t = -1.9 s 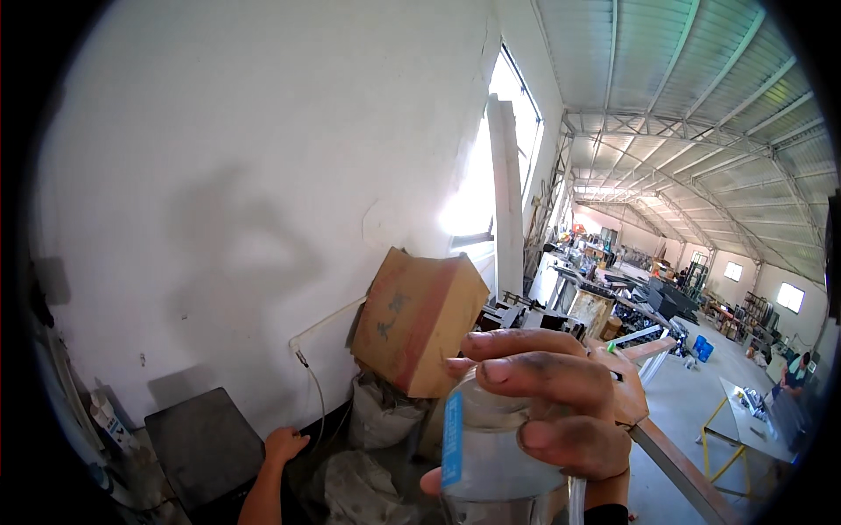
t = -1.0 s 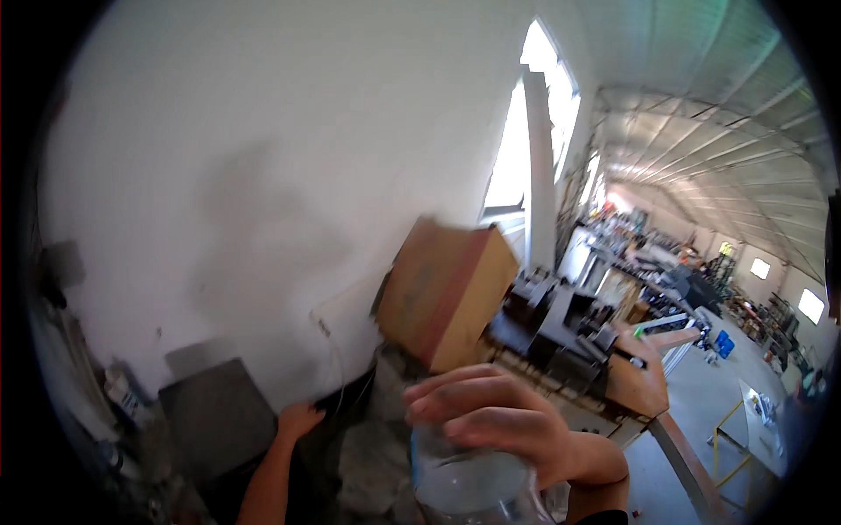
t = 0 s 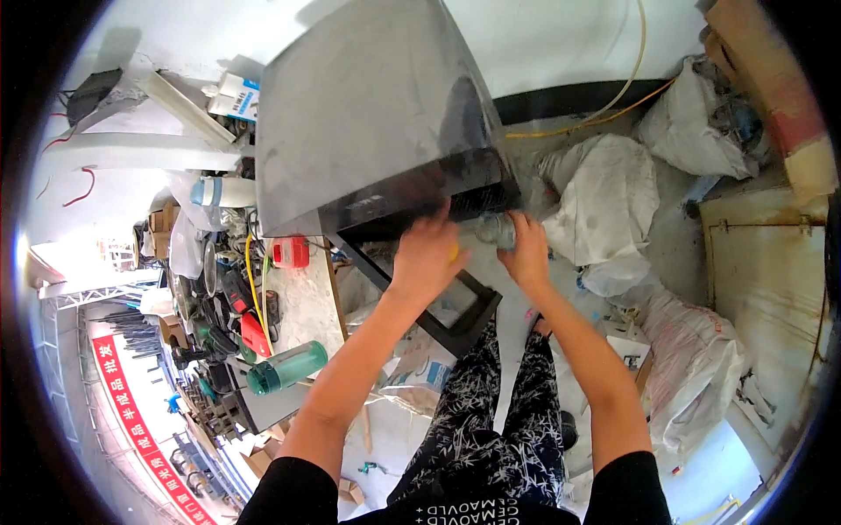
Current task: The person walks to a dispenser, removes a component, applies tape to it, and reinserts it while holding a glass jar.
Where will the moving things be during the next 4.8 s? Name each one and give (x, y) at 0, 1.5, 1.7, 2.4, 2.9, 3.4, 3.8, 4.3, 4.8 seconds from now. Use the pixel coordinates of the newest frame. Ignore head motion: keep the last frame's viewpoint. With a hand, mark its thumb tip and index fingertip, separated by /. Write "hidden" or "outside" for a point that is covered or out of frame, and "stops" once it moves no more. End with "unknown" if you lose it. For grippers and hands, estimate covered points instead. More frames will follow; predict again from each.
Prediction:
small yellow lid: (453, 252) (453, 250) (453, 250) (429, 256) (415, 254) (425, 243) stops
black-framed dispenser door: (423, 289) (422, 283) (422, 285) (404, 298) (390, 298) (404, 293) stops
left hand: (464, 253)/(448, 233) (467, 249)/(452, 233) (466, 249)/(450, 234) (442, 249)/(421, 240) (428, 250)/(406, 240) (437, 237)/(419, 235) stops
right hand: (504, 250)/(511, 214) (461, 210)/(473, 191) (460, 211)/(474, 194) (459, 213)/(471, 189) (420, 226)/(433, 205) (420, 229)/(432, 198) (424, 218)/(441, 205) (429, 227)/(442, 198) (426, 227)/(441, 199)

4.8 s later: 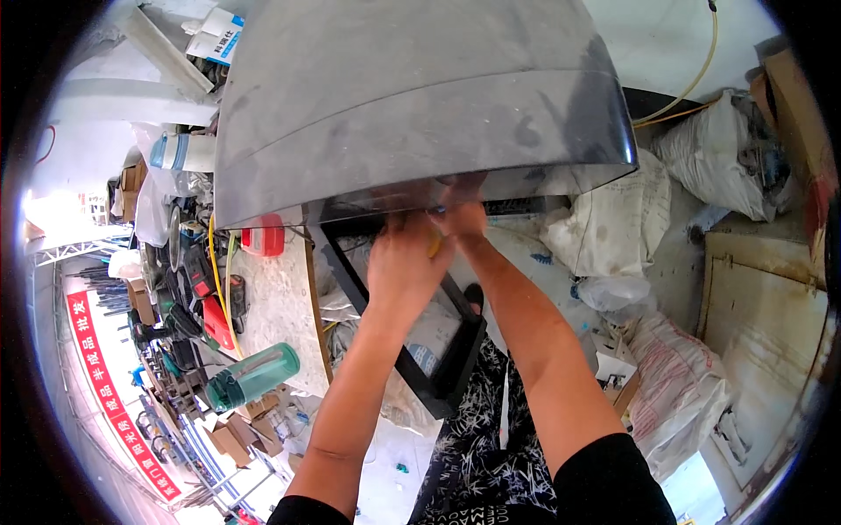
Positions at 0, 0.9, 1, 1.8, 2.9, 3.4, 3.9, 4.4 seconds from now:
small yellow lid: (436, 245) (441, 245) (440, 245) (434, 247) (470, 250) stops
black-framed dispenser door: (405, 312) (408, 311) (407, 311) (406, 310) (422, 302) stops
left hand: (451, 241)/(427, 229) (454, 241)/(430, 228) (454, 241)/(430, 228) (452, 237)/(426, 229) (484, 248)/(468, 236) (490, 245)/(472, 233) stops
right hand: (427, 214)/(449, 184) (431, 214)/(449, 184) (431, 214)/(449, 184) (449, 223)/(464, 179) (482, 209)/(502, 183) stops

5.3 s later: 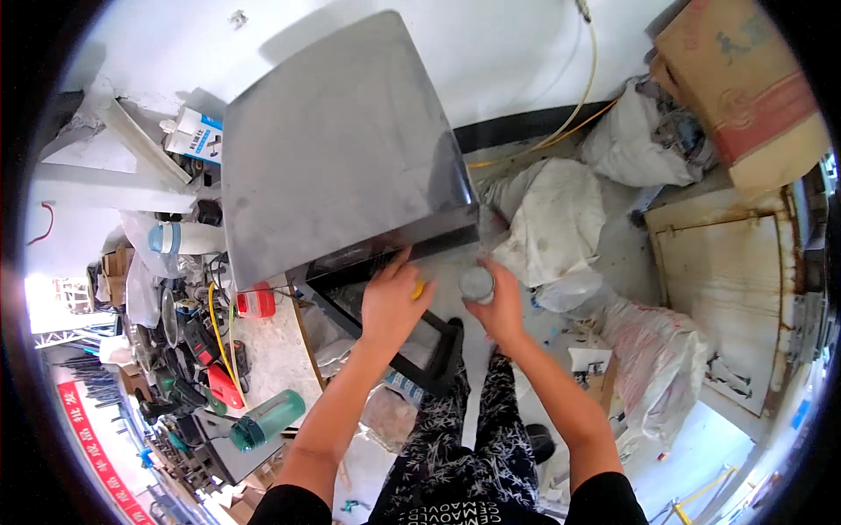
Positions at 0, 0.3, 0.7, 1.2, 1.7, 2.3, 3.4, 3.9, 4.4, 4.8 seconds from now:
clear glass jar with blue label: (477, 283) (528, 319) outside hidden hidden hidden hidden hidden hidden hidden
small yellow lid: (417, 289) (401, 316) (414, 297) (419, 282) (419, 278) (419, 281) hidden hidden hidden hidden
black-framed dispenser door: (392, 328) (397, 335) (399, 325) (405, 318) (407, 315) (404, 316) (404, 312) (409, 311) (409, 299) (410, 286)
left hand: (430, 284)/(414, 279) (417, 312)/(401, 305) (423, 290)/(406, 285) (428, 275)/(411, 272) (427, 273)/(410, 269) (425, 275)/(409, 272) (421, 273)/(406, 273) (420, 269)/(406, 267) (422, 257)/(409, 254) (422, 248)/(410, 246)
right hand: (471, 300)/(483, 262) (510, 344)/(532, 289) outside unknown

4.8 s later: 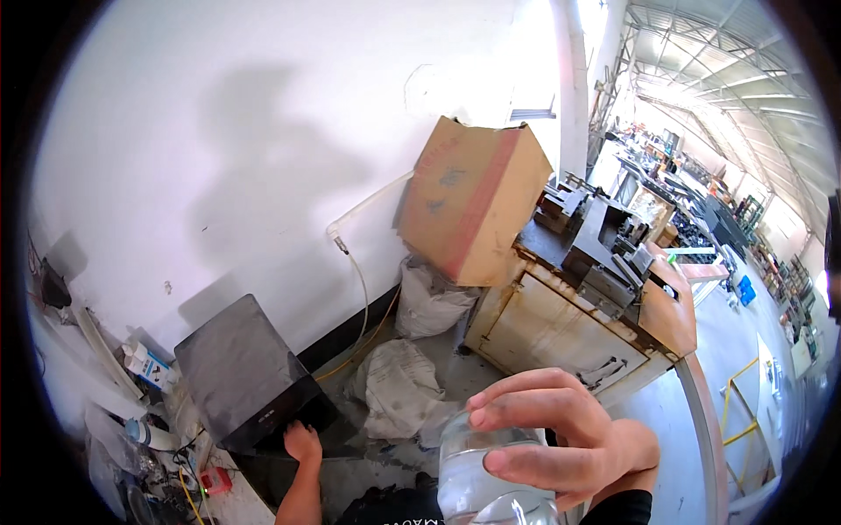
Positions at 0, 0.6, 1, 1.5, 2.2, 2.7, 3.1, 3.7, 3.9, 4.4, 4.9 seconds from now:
clear glass jar with blue label: (497, 475) (530, 474) (507, 486) (508, 437) (527, 426) (525, 427) (514, 424) (515, 423) (518, 423) (544, 422) (527, 465)
right hand: (515, 504)/(481, 457) (502, 487)/(531, 470) (505, 498)/(485, 451) (478, 460)/(508, 407) (498, 444)/(534, 405) (496, 444)/(532, 404) (487, 444)/(519, 404) (487, 443)/(518, 404) (489, 443)/(521, 403) (503, 437)/(555, 371) (499, 487)/(532, 421)

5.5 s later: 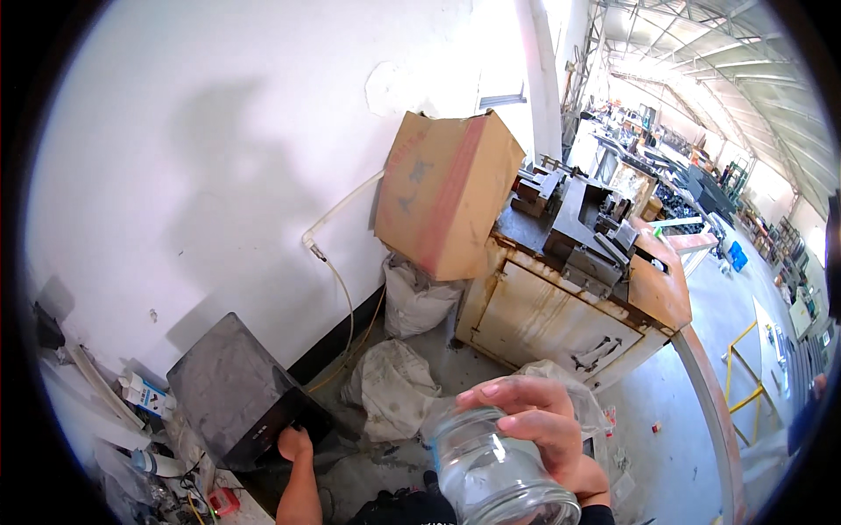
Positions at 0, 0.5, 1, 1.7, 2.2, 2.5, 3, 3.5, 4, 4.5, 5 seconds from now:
clear glass jar with blue label: (499, 475) (497, 477) (504, 476) (495, 476) (469, 476) (487, 471) (493, 436) (455, 448) (456, 446) (447, 446) (447, 447)
right hand: (460, 486)/(498, 425) (469, 486)/(514, 440) (463, 491)/(532, 464) (475, 514)/(534, 479) (449, 502)/(495, 454) (446, 485)/(492, 419) (465, 454)/(498, 401) (441, 471)/(452, 423) (441, 469)/(453, 422) (436, 470)/(445, 422) (435, 470)/(446, 424)

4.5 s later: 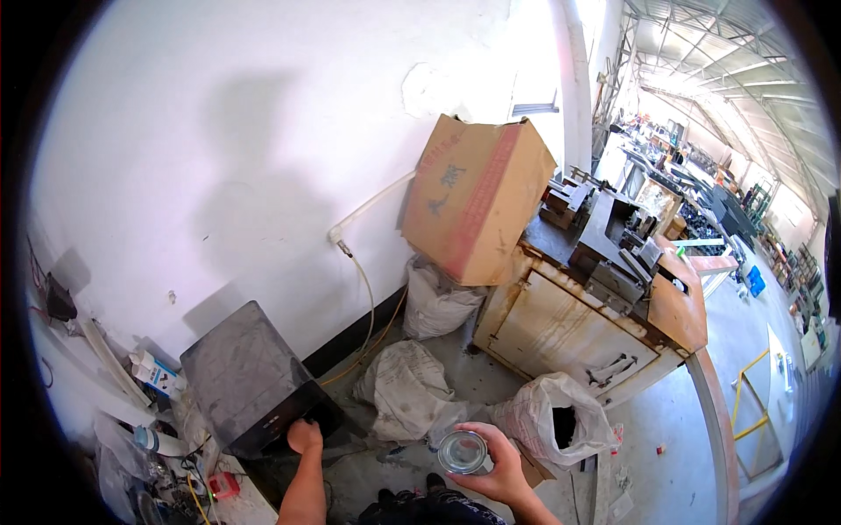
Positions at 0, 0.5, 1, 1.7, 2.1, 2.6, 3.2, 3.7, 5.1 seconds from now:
clear glass jar with blue label: (463, 451) (462, 452) (463, 455) (470, 456) (468, 455) (461, 453) (452, 451) (456, 451) (502, 491)

